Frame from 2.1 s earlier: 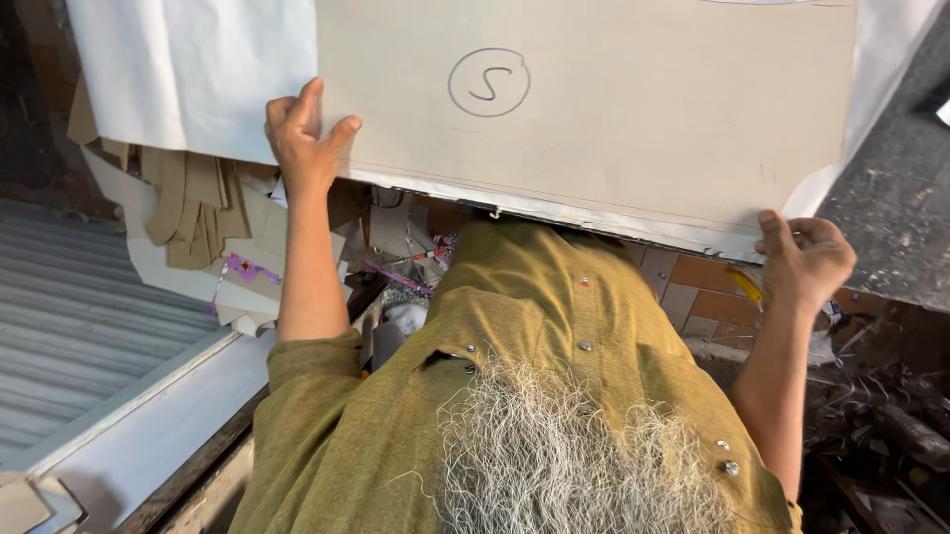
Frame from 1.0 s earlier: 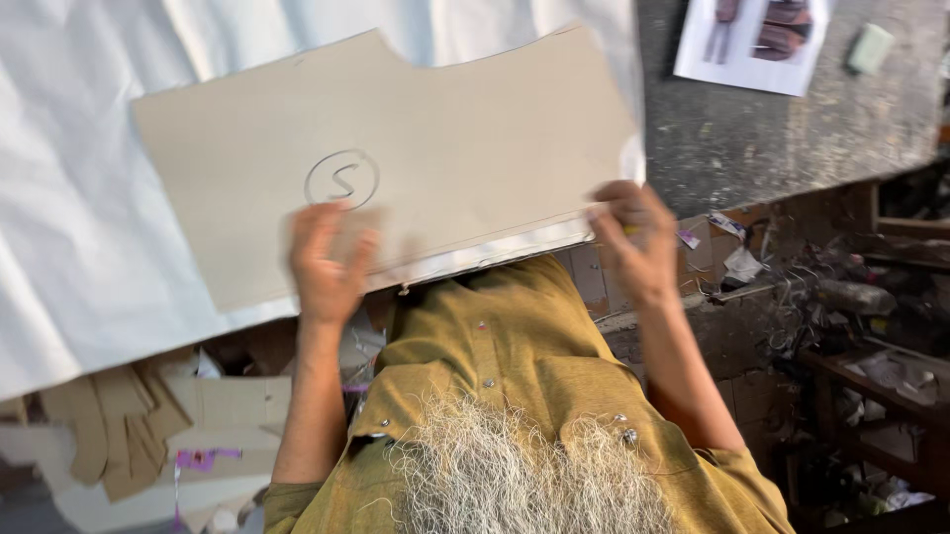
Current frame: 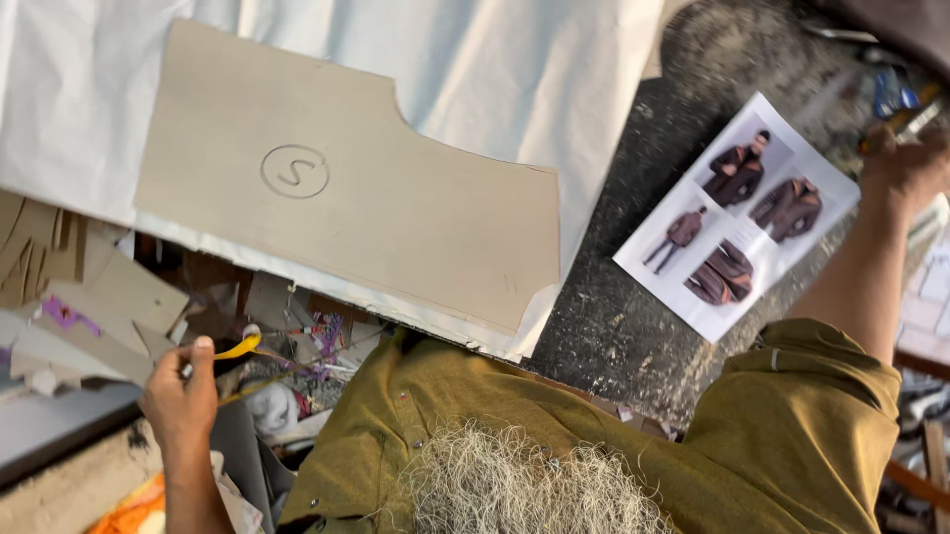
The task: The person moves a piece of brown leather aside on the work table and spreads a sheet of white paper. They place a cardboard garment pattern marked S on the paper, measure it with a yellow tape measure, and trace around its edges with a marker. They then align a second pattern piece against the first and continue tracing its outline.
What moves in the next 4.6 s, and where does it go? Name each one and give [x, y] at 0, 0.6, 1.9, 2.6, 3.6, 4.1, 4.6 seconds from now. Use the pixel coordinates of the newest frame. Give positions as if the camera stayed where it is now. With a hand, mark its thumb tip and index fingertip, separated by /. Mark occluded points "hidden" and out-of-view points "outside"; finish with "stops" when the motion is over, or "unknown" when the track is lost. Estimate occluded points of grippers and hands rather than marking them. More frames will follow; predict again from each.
yellow tape measure: [235, 349] [195, 275] [115, 189] [191, 175] hidden hidden [208, 207]
marker and orange pen bunch: [913, 119] [817, 271] [223, 235] [247, 243] [567, 374] [369, 286] [262, 244]
left hand: [204, 341]/[197, 353] [164, 298]/[162, 293] [238, 199]/[226, 126] [249, 146]/[289, 110] unknown
right hand: [948, 97]/outside [863, 229]/[846, 245] [203, 241]/[207, 219] [235, 245]/[230, 231] [547, 373]/[548, 352] [359, 292]/[355, 272] [251, 249]/[245, 231]

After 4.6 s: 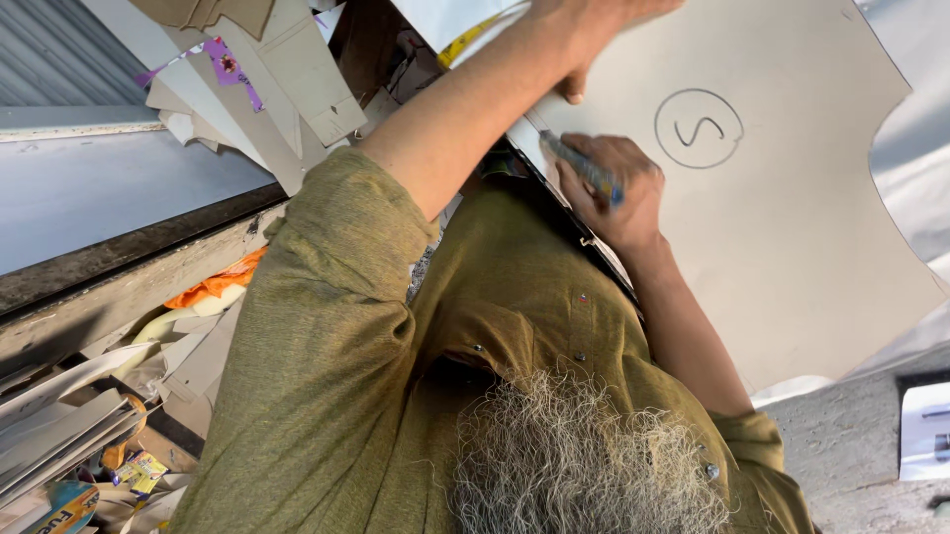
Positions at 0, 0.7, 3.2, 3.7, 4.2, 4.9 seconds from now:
yellow tape measure: [469, 37] hidden hidden hidden hidden [781, 328]
marker and orange pen bunch: [582, 168] [555, 130] [674, 306] [761, 421] [812, 488] [722, 413]
left hand: [575, 92]/outside [616, 32]/outside unknown
right hand: [563, 165]/[570, 141] [529, 126]/[535, 95] [656, 302]/[665, 279] [749, 408]/[755, 381] [812, 472]/[798, 450] [701, 397]/[692, 397]

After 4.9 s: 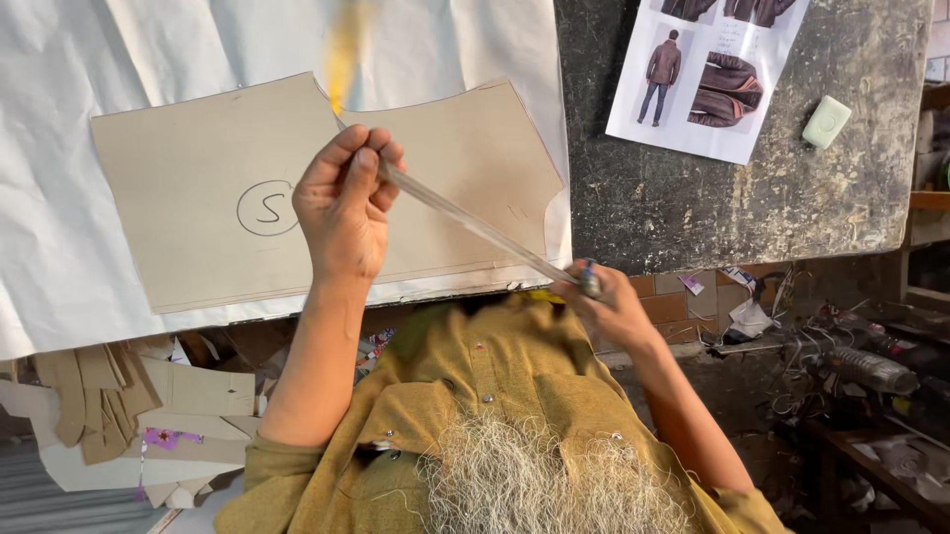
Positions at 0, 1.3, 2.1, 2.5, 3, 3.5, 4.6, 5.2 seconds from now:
yellow tape measure: [460, 217] [520, 199] [544, 216] [515, 200] [519, 215] [522, 223] [524, 209] [524, 214]
marker and orange pen bunch: [589, 280] [572, 292] [602, 293] [558, 286] [557, 292] stops
left hand: [366, 157]/[362, 131] [503, 169]/[515, 139] [513, 157]/[507, 148] [499, 126]/[504, 106] [530, 205]/[523, 146] [534, 205]/[515, 136] [539, 212]/[520, 138] [537, 205]/[513, 131]
right hand: [557, 290]/[562, 295] [543, 291]/[539, 297] [578, 284]/[585, 292] [530, 288]/[524, 292] [535, 287]/[533, 306] [538, 292]/[535, 301] stops

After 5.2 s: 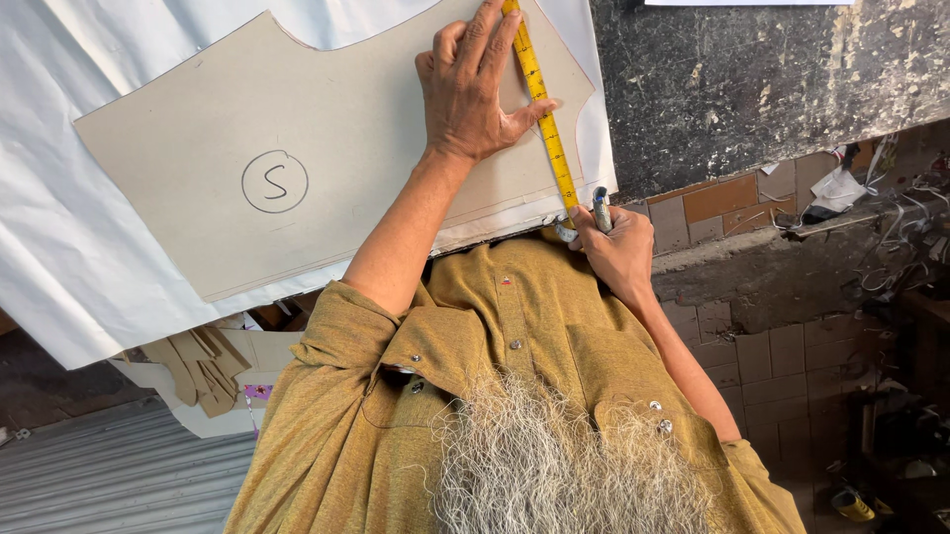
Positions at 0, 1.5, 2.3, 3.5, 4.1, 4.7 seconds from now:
yellow tape measure: [546, 122] [546, 119] [536, 98] [533, 95] [529, 92] [523, 79]
marker and orange pen bunch: [601, 209] [603, 212] outside outside outside [582, 185]
right hand: [576, 209]/[576, 218] [574, 213]/[576, 226] outside outside outside [565, 185]/[575, 163]

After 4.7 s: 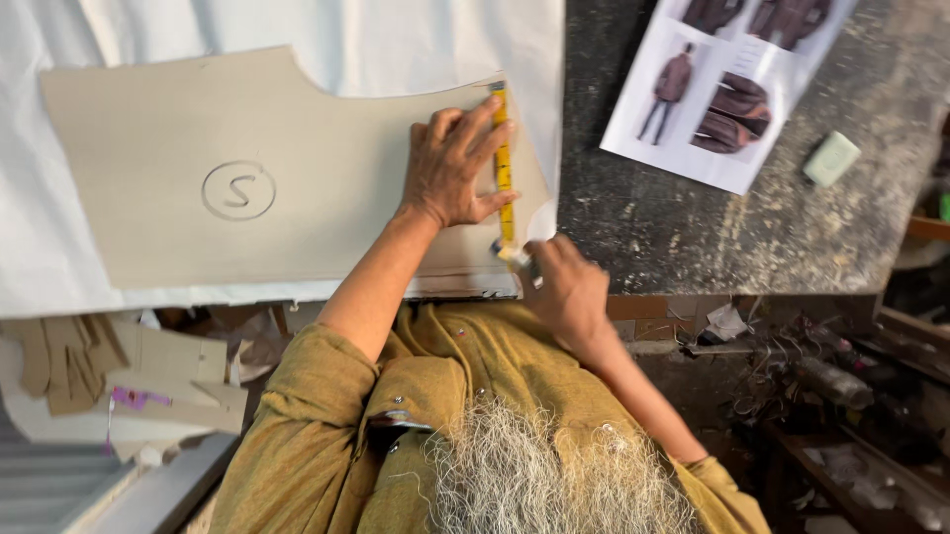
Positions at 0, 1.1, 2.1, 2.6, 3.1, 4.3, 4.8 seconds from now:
yellow tape measure: [503, 171] [327, 224] [353, 194] [361, 212] [361, 213] [362, 218] [361, 209]
marker and orange pen bunch: [533, 271] [412, 304] [404, 304] stops
left hand: [517, 199]/[507, 127] [270, 169]/[243, 161] [348, 159]/[326, 100] [362, 179]/[334, 100] [368, 174]/[335, 102] [364, 167]/[341, 121] [363, 167]/[334, 99]
right hand: [519, 267]/[531, 252] [397, 313]/[401, 307] [379, 309]/[380, 313] [379, 302]/[383, 323] [376, 302]/[381, 313] stops

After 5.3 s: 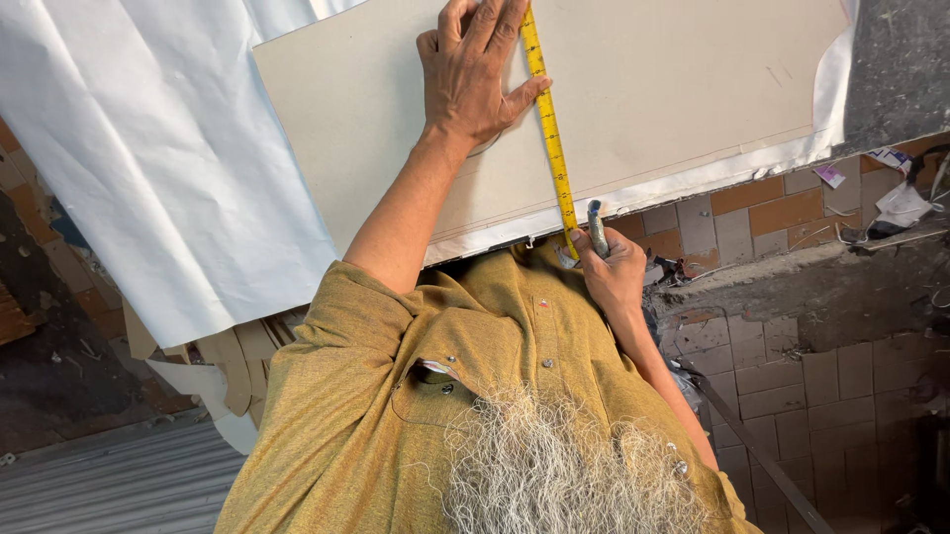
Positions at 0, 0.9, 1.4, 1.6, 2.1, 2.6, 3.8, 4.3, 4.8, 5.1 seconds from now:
cardboard garment pattern marked S: [542, 92] [542, 92] [537, 100] [537, 97] [473, 121] [546, 96] [539, 95] [543, 97] [536, 101] [534, 101]
yellow tape measure: [549, 126] [512, 156] [394, 223] [394, 225] [378, 228] [293, 209] [294, 223] stops
marker and orange pen bunch: [597, 227] [774, 108] [746, 116] [745, 118] [841, 81] [781, 104] [787, 98] stops
left hand: [552, 85]/outside [461, 103]/[455, 75] [342, 191]/[333, 200] [340, 189]/[333, 194] [314, 201]/[293, 183] [346, 194]/[277, 186] [351, 202]/[271, 188] [358, 204]/[275, 191] [355, 203]/[273, 189] [352, 199]/[266, 190]
right hand: [575, 232]/[585, 255] [744, 124]/[785, 94] [724, 136]/[764, 89] [725, 136]/[760, 90] [809, 97]/[801, 99] [757, 130]/[772, 117] [763, 126]/[773, 116] [772, 125]/[775, 115] [764, 127]/[775, 116] [760, 128]/[773, 116]

